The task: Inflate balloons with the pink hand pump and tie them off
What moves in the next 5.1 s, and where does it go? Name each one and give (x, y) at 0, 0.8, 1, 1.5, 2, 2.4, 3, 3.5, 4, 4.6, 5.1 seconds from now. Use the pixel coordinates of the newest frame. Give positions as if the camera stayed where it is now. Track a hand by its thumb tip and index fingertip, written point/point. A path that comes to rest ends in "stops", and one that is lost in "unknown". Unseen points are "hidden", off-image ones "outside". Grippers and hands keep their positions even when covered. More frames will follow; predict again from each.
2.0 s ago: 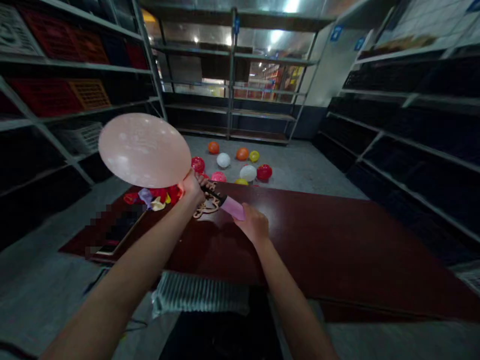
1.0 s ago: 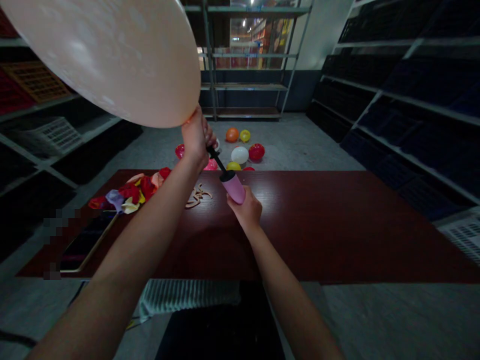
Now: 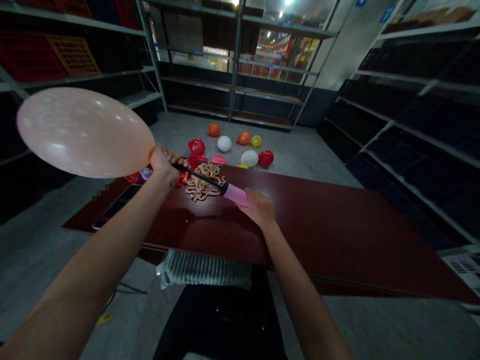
pale pink birthday balloon: (85, 133) (244, 59) (225, 65) (128, 120) (52, 47) (209, 28) (182, 117) (121, 121) (166, 49) (187, 109) (121, 134)
pink hand pump: (232, 193) (266, 181) (260, 181) (235, 190) (236, 188) (259, 180) (242, 185) (233, 189) (252, 181) (243, 183) (230, 190)
left hand: (162, 144)/(164, 157) (274, 128)/(269, 145) (256, 133)/(255, 147) (192, 149)/(187, 158) (173, 110)/(174, 131) (255, 101)/(249, 123) (227, 146)/(223, 156) (177, 140)/(173, 150) (225, 84)/(223, 111) (227, 145)/(225, 155) (181, 152)/(176, 160)
right hand: (240, 201)/(244, 193) (254, 188)/(260, 188) (253, 190)/(260, 186) (241, 199)/(248, 192) (239, 201)/(246, 191) (250, 191)/(257, 189) (244, 195)/(251, 192) (239, 199)/(245, 193) (245, 194)/(252, 187) (243, 195)/(250, 187) (239, 200)/(243, 193)

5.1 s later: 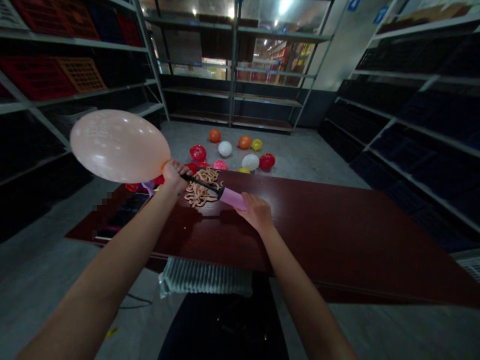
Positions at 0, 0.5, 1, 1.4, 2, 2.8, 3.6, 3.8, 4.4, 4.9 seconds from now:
pale pink birthday balloon: (120, 146) (98, 68) (219, 73) (163, 127) (79, 131) (198, 76) (113, 141) (86, 145) (117, 76) (176, 105)
pink hand pump: (228, 196) (238, 190) (255, 185) (236, 191) (227, 198) (251, 188) (228, 198) (226, 199) (240, 192) (243, 189)
left hand: (178, 160)/(173, 168) (177, 106)/(181, 131) (249, 137)/(248, 150) (211, 154)/(209, 164) (159, 145)/(160, 159) (241, 145)/(240, 156) (182, 159)/(177, 168) (165, 157)/(159, 167) (197, 123)/(199, 147) (225, 149)/(224, 162)
right hand: (237, 205)/(241, 198) (239, 203)/(246, 193) (247, 196)/(255, 191) (240, 202)/(246, 194) (236, 207)/(242, 196) (246, 198)/(255, 192) (236, 207)/(242, 198) (234, 210)/(240, 199) (240, 204)/(247, 194) (242, 201)/(250, 192)

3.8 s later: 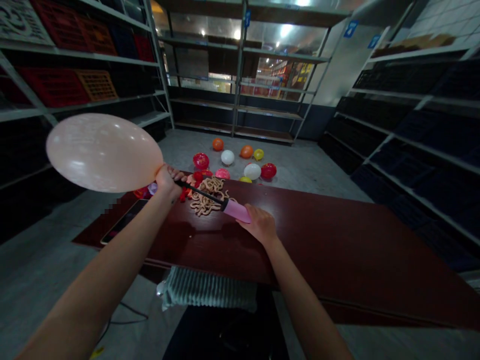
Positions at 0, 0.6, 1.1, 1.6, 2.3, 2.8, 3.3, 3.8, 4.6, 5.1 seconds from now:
pale pink birthday balloon: (105, 153) (144, 95) (191, 119) (134, 151) (121, 94) (208, 100) (168, 146) (117, 148) (196, 88) (173, 145)
pink hand pump: (232, 208) (247, 201) (249, 199) (234, 206) (245, 201) (254, 198) (239, 202) (234, 206) (253, 196) (239, 203)
left hand: (175, 166)/(169, 175) (209, 136)/(210, 158) (233, 160)/(232, 172) (191, 171)/(187, 178) (191, 121)/(196, 147) (245, 154)/(242, 168) (214, 166)/(213, 176) (180, 163)/(176, 172) (241, 145)/(239, 161) (218, 168)/(216, 178)
right hand: (239, 219)/(245, 208) (245, 214)/(252, 204) (247, 210)/(255, 202) (240, 217)/(247, 207) (244, 214)/(252, 204) (249, 209)/(256, 202) (242, 214)/(250, 204) (239, 218)/(246, 206) (249, 209)/(256, 202) (245, 213)/(249, 203)

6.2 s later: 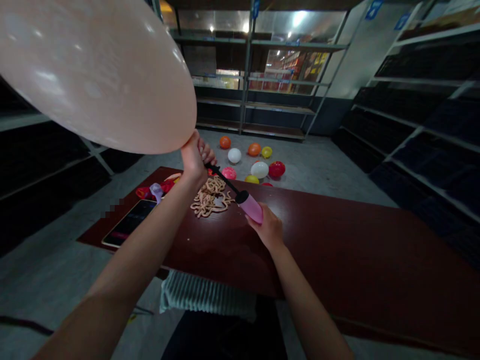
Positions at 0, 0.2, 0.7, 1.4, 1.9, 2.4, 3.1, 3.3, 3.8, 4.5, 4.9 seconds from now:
pale pink birthday balloon: (99, 72) (190, 83) (182, 132) (102, 142) (147, 127) (191, 113) (110, 141) (83, 137) (159, 60) (164, 150) (114, 152)
pink hand pump: (247, 203) (254, 200) (245, 202) (231, 210) (249, 203) (248, 203) (232, 211) (232, 212) (253, 202) (238, 205) (232, 210)
left hand: (197, 128)/(197, 151) (239, 142)/(236, 161) (228, 164)/(225, 176) (177, 161)/(174, 172) unknown
right hand: (248, 215)/(256, 205) (250, 212)/(259, 203) (247, 215)/(254, 204) (241, 221)/(246, 209) (248, 216)/(256, 206) (248, 214)/(255, 205) (240, 223)/(246, 210) (238, 224)/(244, 210) (248, 216)/(254, 207) (243, 218)/(250, 206) (240, 222)/(246, 210)

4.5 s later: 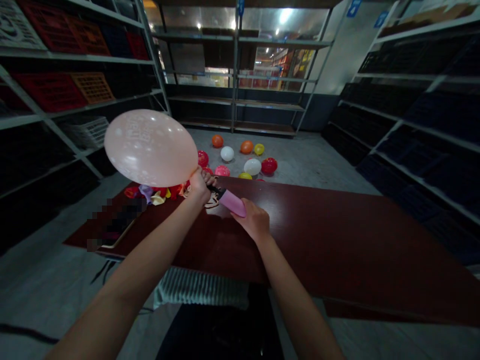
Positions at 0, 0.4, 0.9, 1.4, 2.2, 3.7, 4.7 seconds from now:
pale pink birthday balloon: (151, 148) (98, 151) (71, 79) (189, 83) (97, 145) (156, 156) (77, 96)
pink hand pump: (228, 200) (215, 206) (223, 198) (253, 191) (219, 205) (231, 198) (229, 197)
left hand: (204, 167)/(201, 176) (172, 167)/(169, 177) (162, 116)/(165, 142) (236, 146)/(234, 161) (174, 165)/(170, 175) (205, 166)/(205, 178) (174, 139)/(178, 158)
right hand: (234, 212)/(240, 201) (232, 217)/(237, 204) (233, 214)/(239, 203) (241, 205)/(249, 199) (231, 216)/(237, 204) (234, 213)/(242, 201) (235, 212)/(242, 201)

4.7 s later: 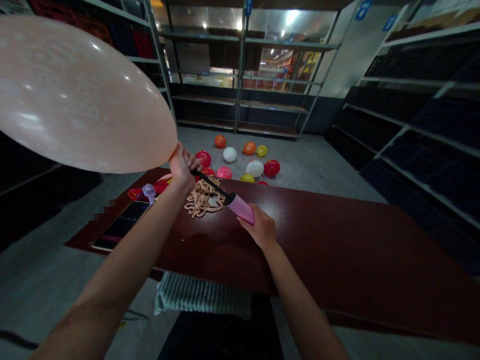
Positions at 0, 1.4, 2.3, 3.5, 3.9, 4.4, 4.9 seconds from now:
pale pink birthday balloon: (83, 96) (189, 142) (224, 162) (228, 160) (226, 162) (244, 153) (250, 158)
pink hand pump: (236, 205) (219, 229) (229, 215) stops
left hand: (179, 141)/(183, 161) (215, 181)/(209, 183) (225, 202)/(225, 203) (232, 201)/(231, 203) (231, 201)/(232, 201) (210, 183)/(212, 184) (217, 211)/(216, 207)
right hand: (239, 217)/(247, 205) (214, 228)/(211, 219) (230, 203)/(228, 201) (232, 196)/(231, 199) (233, 196)/(232, 199) (240, 188)/(238, 190) (240, 189)/(238, 190)

